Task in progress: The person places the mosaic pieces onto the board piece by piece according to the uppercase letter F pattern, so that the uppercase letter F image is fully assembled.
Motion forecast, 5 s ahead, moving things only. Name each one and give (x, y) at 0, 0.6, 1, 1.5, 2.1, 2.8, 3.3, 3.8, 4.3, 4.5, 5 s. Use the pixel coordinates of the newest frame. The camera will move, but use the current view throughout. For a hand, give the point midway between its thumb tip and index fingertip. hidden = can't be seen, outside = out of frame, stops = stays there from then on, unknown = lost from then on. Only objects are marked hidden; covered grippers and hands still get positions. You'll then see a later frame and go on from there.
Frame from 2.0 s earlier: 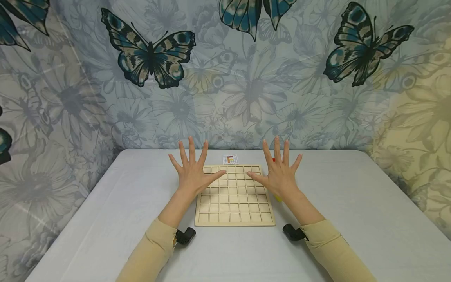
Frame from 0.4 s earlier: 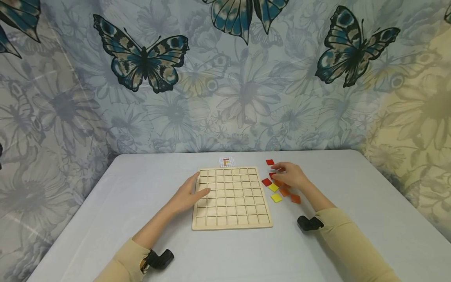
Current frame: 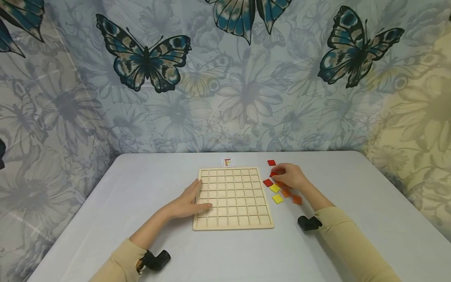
red square tile: (273, 175) (273, 174) (269, 172) (256, 173) (240, 175) (225, 178) (222, 178) stops
right hand: (279, 174) (280, 174) (276, 172) (262, 173) (246, 175) (231, 179) (228, 179) (227, 178) (234, 171) (246, 166) (274, 163)

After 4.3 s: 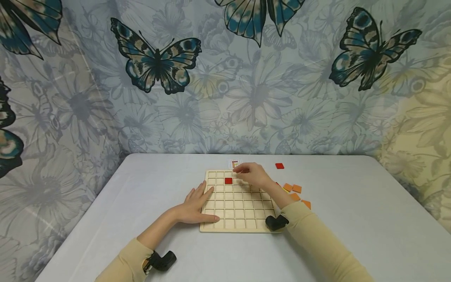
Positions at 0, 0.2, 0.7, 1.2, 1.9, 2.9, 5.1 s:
red square tile: (280, 166) (280, 166) (280, 166) (280, 167) (280, 170) (270, 170) (237, 181)
right hand: (242, 173) (253, 168) (282, 166) (283, 168) (285, 170) (276, 170) (244, 180)

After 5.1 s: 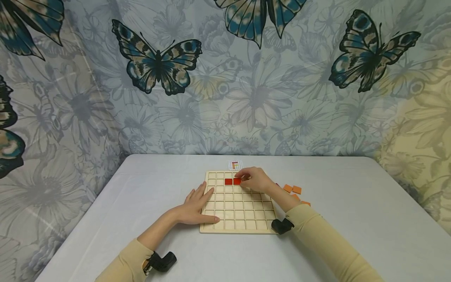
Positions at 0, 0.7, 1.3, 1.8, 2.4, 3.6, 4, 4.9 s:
red square tile: (277, 185) (277, 185) (277, 185) (276, 187) (276, 185) (263, 183) (255, 183) (247, 181)
right hand: (244, 181) (246, 178) (264, 178) (278, 185) (280, 185) (268, 183) (260, 183) (253, 182)

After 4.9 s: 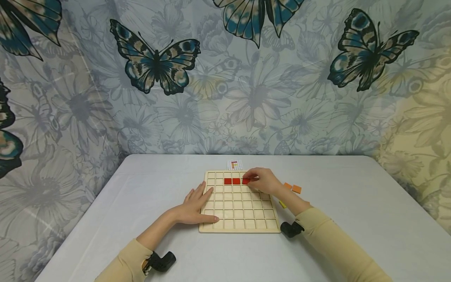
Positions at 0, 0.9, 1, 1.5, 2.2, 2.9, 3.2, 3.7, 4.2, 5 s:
orange square tile: hidden hidden hidden hidden (287, 187) (287, 188) (286, 188) (285, 186) (283, 184) (263, 186)
right hand: (252, 182) (256, 177) (259, 177) (279, 178) (293, 187) (291, 189) (291, 188) (291, 186) (288, 184) (268, 185)

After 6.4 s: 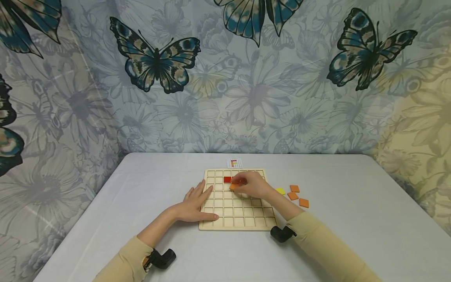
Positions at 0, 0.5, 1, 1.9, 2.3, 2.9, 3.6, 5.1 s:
right hand: (238, 188) (236, 188) (234, 187) (235, 186) (246, 184) (272, 187) (292, 194) (297, 196)

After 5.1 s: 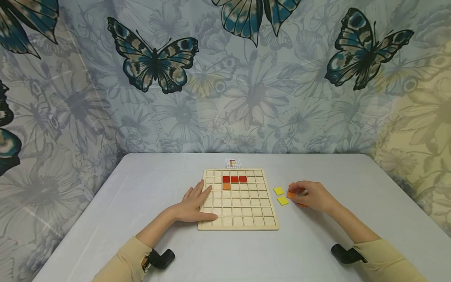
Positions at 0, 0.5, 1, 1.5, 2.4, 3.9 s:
orange square tile: (291, 195) (283, 194) (269, 194) (256, 195) (236, 195) (226, 195)
right hand: (296, 196) (288, 194) (274, 195) (262, 196) (241, 197) (234, 195)

